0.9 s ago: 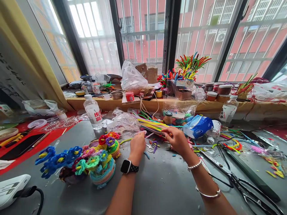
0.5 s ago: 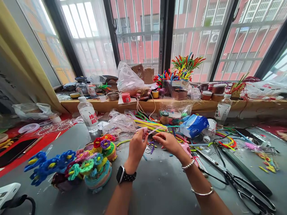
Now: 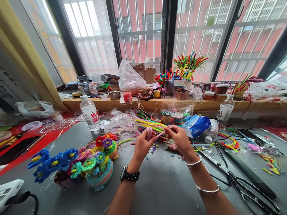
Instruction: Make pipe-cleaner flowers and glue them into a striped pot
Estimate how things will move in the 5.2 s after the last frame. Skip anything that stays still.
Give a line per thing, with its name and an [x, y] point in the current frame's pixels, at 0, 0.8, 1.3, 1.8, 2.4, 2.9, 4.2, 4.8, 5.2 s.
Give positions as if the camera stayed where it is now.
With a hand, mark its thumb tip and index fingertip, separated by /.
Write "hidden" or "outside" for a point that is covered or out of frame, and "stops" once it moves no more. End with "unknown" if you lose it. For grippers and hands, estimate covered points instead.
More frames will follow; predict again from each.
pale pink pipe cleaner: [152, 134] [151, 133] [150, 129] [152, 133] [155, 140] [156, 139] [158, 135] [156, 140] [153, 141]
left hand: [157, 138]/[155, 135] [158, 136]/[155, 134] [153, 132]/[155, 132] [156, 134]/[158, 135] [159, 138]/[163, 139] [158, 137]/[163, 140] [161, 140]/[164, 145] [151, 130]/[155, 131] [154, 132]/[158, 134]
right hand: [164, 128]/[164, 131] [176, 120]/[177, 124] [172, 123]/[167, 124] [162, 133]/[160, 136] [162, 135]/[159, 138] [162, 136]/[161, 136] [164, 130]/[160, 128] [160, 134]/[156, 132] [157, 136]/[153, 133]

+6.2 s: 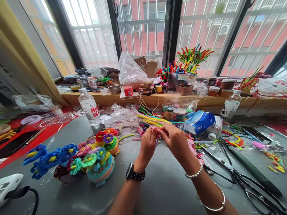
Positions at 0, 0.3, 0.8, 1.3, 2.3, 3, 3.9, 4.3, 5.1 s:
pale pink pipe cleaner: [154, 128] [154, 128] [153, 127] [155, 127] [160, 129] [161, 133] [163, 135] [162, 134] [161, 133]
left hand: [156, 128]/[159, 134] [156, 128]/[160, 131] [154, 129]/[156, 130] [155, 131]/[159, 132] [159, 134]/[162, 133] [162, 135]/[165, 138] [164, 137]/[166, 144] [163, 135]/[163, 139] [162, 134]/[161, 138]
right hand: [159, 130]/[159, 133] [158, 130]/[158, 133] [160, 130]/[158, 132] [160, 133]/[153, 127] [165, 132]/[162, 129] [165, 133]/[162, 134] [164, 133]/[164, 135] [163, 130]/[164, 133] [167, 131]/[162, 131]

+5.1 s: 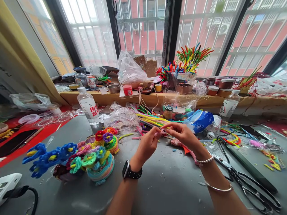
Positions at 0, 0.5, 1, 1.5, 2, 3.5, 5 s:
pale pink pipe cleaner: [160, 131] [160, 131] [159, 130] [159, 131] [164, 133] [162, 139] [159, 137]
right hand: [166, 130]/[162, 129] [166, 131]/[161, 130] [166, 131]/[161, 130] [167, 131]/[163, 131] [165, 132]/[166, 138] [163, 139]/[165, 141] [162, 137]/[162, 139]

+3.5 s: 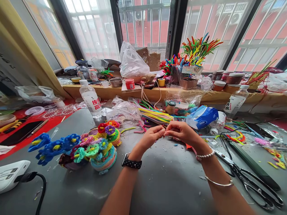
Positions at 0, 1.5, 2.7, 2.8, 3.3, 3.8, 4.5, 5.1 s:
pale pink pipe cleaner: [164, 134] [161, 132] [148, 121] [148, 121] [147, 121] [155, 122] [152, 121] [150, 119]
left hand: [166, 131]/[163, 137] [163, 125]/[161, 134] [159, 122]/[157, 129] [159, 121]/[156, 129] [158, 121]/[152, 131] [161, 131]/[162, 129] [159, 125]/[155, 137] [157, 121]/[151, 130]
right hand: [165, 134]/[167, 135] [164, 131]/[164, 134] [158, 129]/[157, 134] [157, 129]/[157, 132] [156, 129]/[155, 131] [163, 132]/[164, 139] [158, 131]/[158, 138] [155, 126]/[153, 127]

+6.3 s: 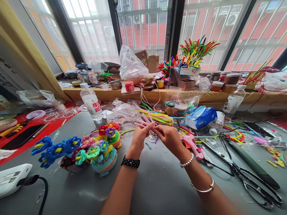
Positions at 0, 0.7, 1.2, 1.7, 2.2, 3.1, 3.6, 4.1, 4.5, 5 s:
pale pink pipe cleaner: [147, 122] [148, 123] [148, 119] [146, 121] [146, 118] [163, 123] [168, 121] [168, 120] [168, 120] [170, 119]
left hand: [156, 123]/[154, 127] [157, 131]/[156, 131] [156, 124]/[155, 127] [155, 122]/[152, 127] [153, 120]/[154, 123] [164, 129]/[163, 132] [163, 126]/[162, 130] [163, 125]/[161, 131] [161, 126]/[159, 131] [163, 125]/[165, 132]
right hand: [154, 130]/[152, 131] [157, 132]/[159, 140] [153, 130]/[152, 135] [153, 131]/[153, 133] [159, 122]/[159, 132] [160, 123]/[159, 127] [162, 121]/[164, 128] [162, 121]/[165, 129] [161, 121]/[163, 129] [165, 120]/[168, 127]

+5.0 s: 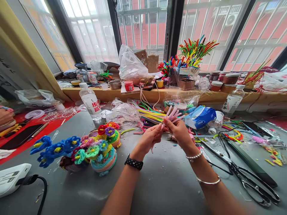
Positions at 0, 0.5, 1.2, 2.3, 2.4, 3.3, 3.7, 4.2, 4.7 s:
pale pink pipe cleaner: [169, 118] [176, 120] [168, 123] [156, 118] [156, 118] [157, 114] stops
left hand: [162, 125]/[164, 131] [170, 140]/[170, 142] [167, 132]/[166, 131] [158, 125]/[158, 123] [158, 125]/[159, 123] [158, 122]/[159, 121] [157, 120]/[157, 120] stops
right hand: [164, 119]/[167, 127] [172, 117]/[175, 124] [165, 120]/[164, 128] [160, 125]/[157, 125] [161, 125]/[158, 124] [160, 121]/[157, 125] [157, 121]/[156, 126] stops

